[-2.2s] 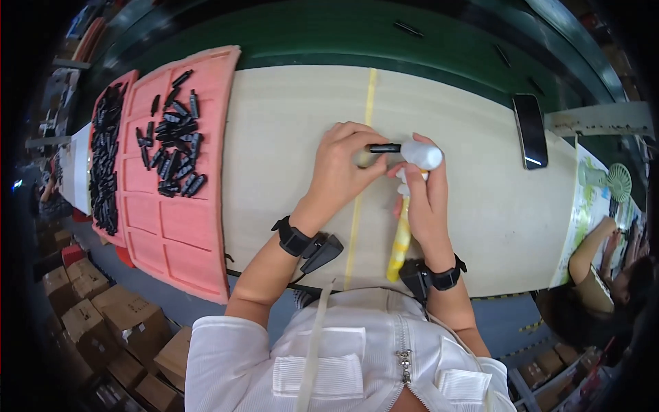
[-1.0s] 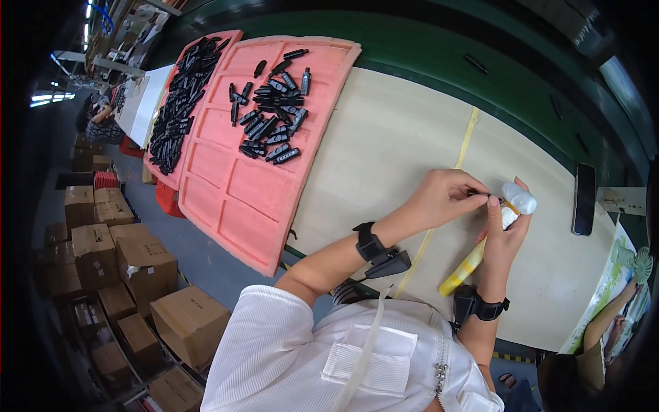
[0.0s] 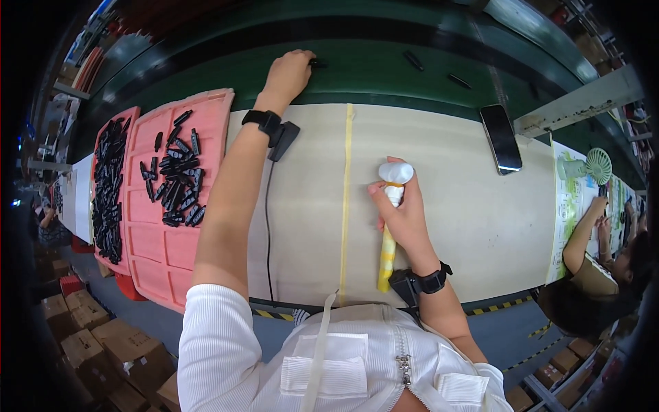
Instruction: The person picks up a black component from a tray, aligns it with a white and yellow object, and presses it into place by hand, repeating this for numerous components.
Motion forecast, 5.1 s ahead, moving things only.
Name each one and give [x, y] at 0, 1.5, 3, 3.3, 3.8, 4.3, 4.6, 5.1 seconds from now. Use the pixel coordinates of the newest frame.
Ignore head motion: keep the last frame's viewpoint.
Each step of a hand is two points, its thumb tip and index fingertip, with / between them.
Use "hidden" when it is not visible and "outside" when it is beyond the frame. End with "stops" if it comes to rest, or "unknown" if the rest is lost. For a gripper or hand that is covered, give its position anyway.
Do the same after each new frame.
white-headed mallet with yellow handle: [391, 216] [410, 212] [398, 214] [409, 214] [394, 220] [400, 217] [402, 216] [409, 216]
black plastic component: [317, 63] [368, 178] hidden hidden hidden hidden hidden hidden
black plastic component: [413, 61] [413, 61] [332, 51] [352, 82] [352, 182] [356, 186] [351, 186] [349, 189]
left hand: [309, 65]/[314, 52] [385, 177]/[386, 166] [324, 54]/[337, 49] [350, 88]/[356, 76] [362, 187]/[359, 174] [365, 190]/[363, 177] [368, 190]/[366, 177] [382, 185]/[383, 178]
right hand: [373, 188]/[387, 162] [395, 171]/[413, 149] [382, 181]/[399, 159] [394, 178]/[407, 156] [390, 180]/[392, 160] [391, 177]/[397, 159] [389, 174]/[406, 155] [395, 178]/[410, 155]

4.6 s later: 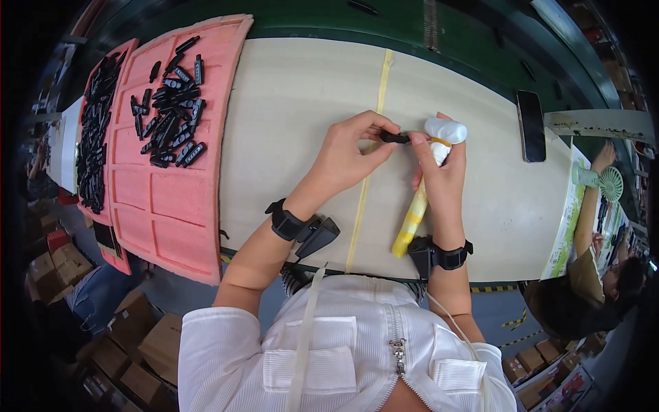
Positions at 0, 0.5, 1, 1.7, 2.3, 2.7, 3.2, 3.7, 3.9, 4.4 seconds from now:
white-headed mallet with yellow handle: [426, 181] [432, 183] [427, 181] [420, 185] [421, 185] [422, 181] [423, 179] [422, 181] [421, 186] [397, 183]
black plastic component: [394, 137] [400, 137] [376, 111] hidden hidden hidden hidden hidden hidden hidden
black plastic component: [362, 6] [362, 6] [362, 6] [303, 5] [391, 128] [398, 130] [398, 138] [389, 143] [377, 134] [370, 131]
left hand: [394, 146]/[394, 132] [409, 144]/[411, 137] [356, 125]/[356, 110] [297, 4]/outside [378, 137]/[383, 122] [383, 140]/[386, 126] [398, 141]/[400, 131] [388, 153]/[392, 136] [375, 145]/[379, 129] [369, 141]/[376, 125]
right hand: [421, 134]/[438, 117] [426, 139]/[443, 118] [414, 137]/[434, 114] [408, 144]/[424, 123] [419, 143]/[426, 119] [419, 135]/[431, 115] [415, 136]/[433, 113] [415, 141]/[428, 117] [422, 140]/[427, 119] [383, 142]/[392, 117]

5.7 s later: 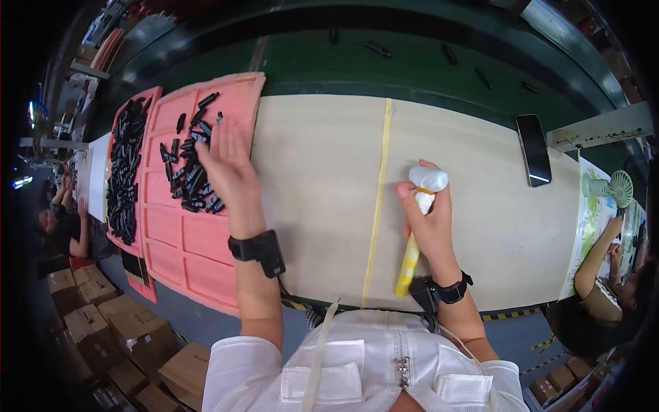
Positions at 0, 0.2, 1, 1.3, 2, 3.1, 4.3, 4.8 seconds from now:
white-headed mallet with yellow handle: [418, 224] [414, 225] [405, 225] [403, 224] [405, 225] [429, 218] [415, 222] [411, 224]
black plastic component: [484, 77] [484, 77] [484, 77] [484, 77] [437, 59] [372, 183] hidden hidden
black plastic component: [529, 88] [529, 88] [529, 88] [529, 88] [529, 88] [529, 88] [529, 88] [420, 47]
left hand: [202, 136]/[212, 122] [308, 38]/[299, 22] [438, 51]/[420, 35] [420, 47]/[411, 36] [414, 57]/[426, 49] [389, 184]/[391, 166] [228, 123]/[242, 111] [412, 48]/[417, 38]
right hand: [403, 189]/[420, 164] [397, 191]/[413, 165] [391, 197]/[407, 167] [387, 196]/[405, 166] [392, 195]/[406, 168] [422, 176]/[438, 154] [398, 189]/[417, 163] [395, 193]/[411, 166]

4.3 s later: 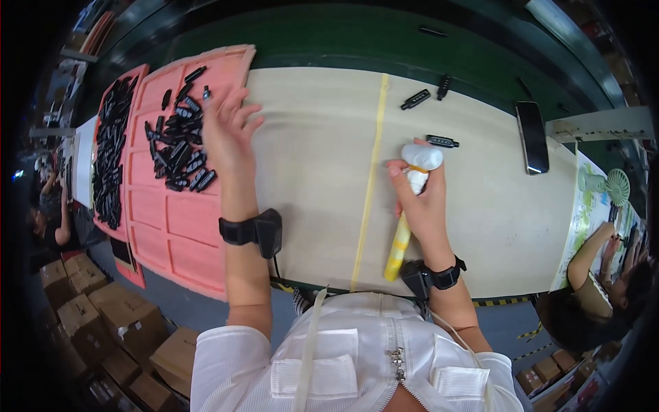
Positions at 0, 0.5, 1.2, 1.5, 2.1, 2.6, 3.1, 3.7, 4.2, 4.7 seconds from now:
black plastic component: [415, 99] [415, 99] [415, 99] [415, 99] [415, 99] [415, 99] [415, 99] [395, 124] [377, 155] [393, 159]
black plastic component: [432, 31] [419, 26] [378, 157] [379, 159] [388, 160] [384, 167] hidden hidden hidden hidden
left hand: [216, 98]/[231, 85] [413, 28]/[419, 18] [376, 168]/[377, 147] [373, 169]/[374, 153] [384, 168]/[386, 156] [375, 166]/[375, 153] [256, 111]/[263, 100] [386, 138]/[387, 123] [371, 167]/[373, 152] [384, 171]/[383, 159]
right hand: [394, 168]/[414, 143] [390, 173]/[407, 146] [400, 171]/[404, 147] [398, 170]/[406, 145] [409, 161]/[423, 137] [398, 166]/[417, 139] [398, 165]/[415, 142] [405, 166]/[418, 143] [389, 168]/[399, 139] [407, 157]/[428, 134]

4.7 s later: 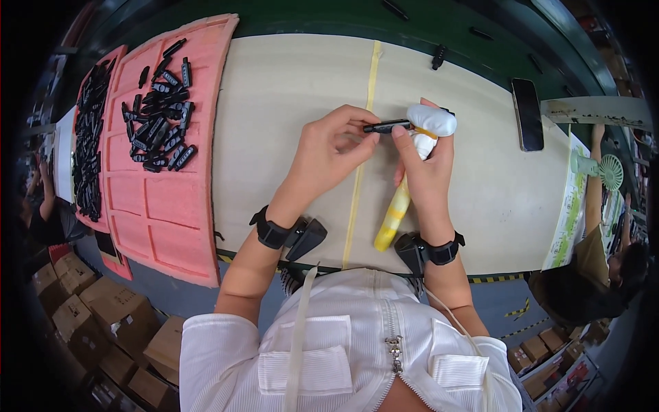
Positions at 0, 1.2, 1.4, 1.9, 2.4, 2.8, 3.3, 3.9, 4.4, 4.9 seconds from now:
white-headed mallet with yellow handle: [411, 171] [394, 179] [397, 179] [400, 180] [410, 174] [407, 175] [401, 177] [400, 178] [394, 182] [407, 177]
black plastic component: [395, 9] [395, 9] [354, 2] [370, 129] [375, 133] [375, 138] [258, 152] [144, 182] stops
black plastic component: [481, 33] [481, 33] [481, 33] [481, 33] [481, 33] [481, 33] [481, 33] outside [364, 129] [374, 132]
left hand: [376, 141]/[375, 128] [330, 5]/outside [341, 14]/[345, 1] [366, 143]/[367, 127] [374, 143]/[375, 127] [374, 143]/[376, 128] [170, 101]/[182, 88] [367, 13]/[364, 1] [360, 141]/[360, 127] [371, 142]/[370, 127]
right hand: [401, 126]/[422, 104] [372, 145]/[393, 115] [380, 143]/[395, 117] [392, 140]/[398, 112] [404, 131]/[418, 109] [387, 136]/[410, 108] [381, 140]/[401, 112] [387, 142]/[401, 117] [383, 145]/[390, 116] [397, 133]/[411, 110]

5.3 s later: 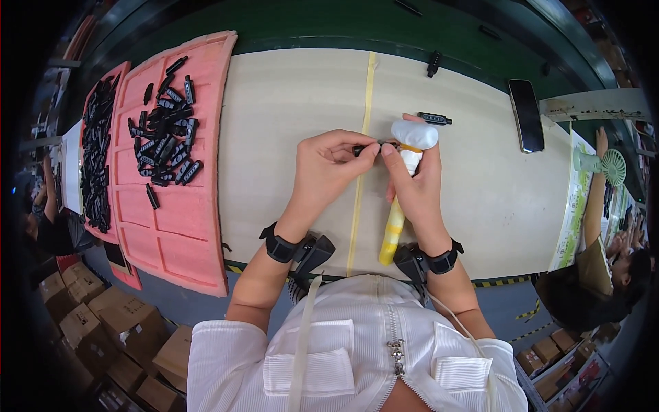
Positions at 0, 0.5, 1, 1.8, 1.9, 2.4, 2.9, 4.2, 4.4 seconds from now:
white-headed mallet with yellow handle: [404, 185] [394, 188] [389, 191] [392, 189] [390, 185] [404, 184] [401, 184] [396, 188] [396, 190]
black plastic component: [408, 6] [408, 6] outside [359, 136] [356, 136] [369, 144] [372, 153] hidden hidden
black plastic component: [489, 32] [489, 32] [489, 32] [489, 32] [489, 32] [489, 32] hidden [361, 77] [362, 133]
left hand: [373, 152]/[372, 138] [182, 126]/[196, 112] [363, 2]/outside [353, 148]/[354, 136] [354, 148]/[354, 136] [368, 153]/[367, 139] [364, 161]/[366, 145] [354, 89]/[349, 74] [353, 145]/[350, 130]
right hand: [387, 146]/[404, 119] [374, 153]/[387, 127] [371, 158]/[384, 129] [383, 153]/[390, 124] [376, 152]/[385, 121] [393, 141]/[408, 115] [382, 149]/[403, 119] [380, 153]/[390, 127] [388, 152]/[391, 125]

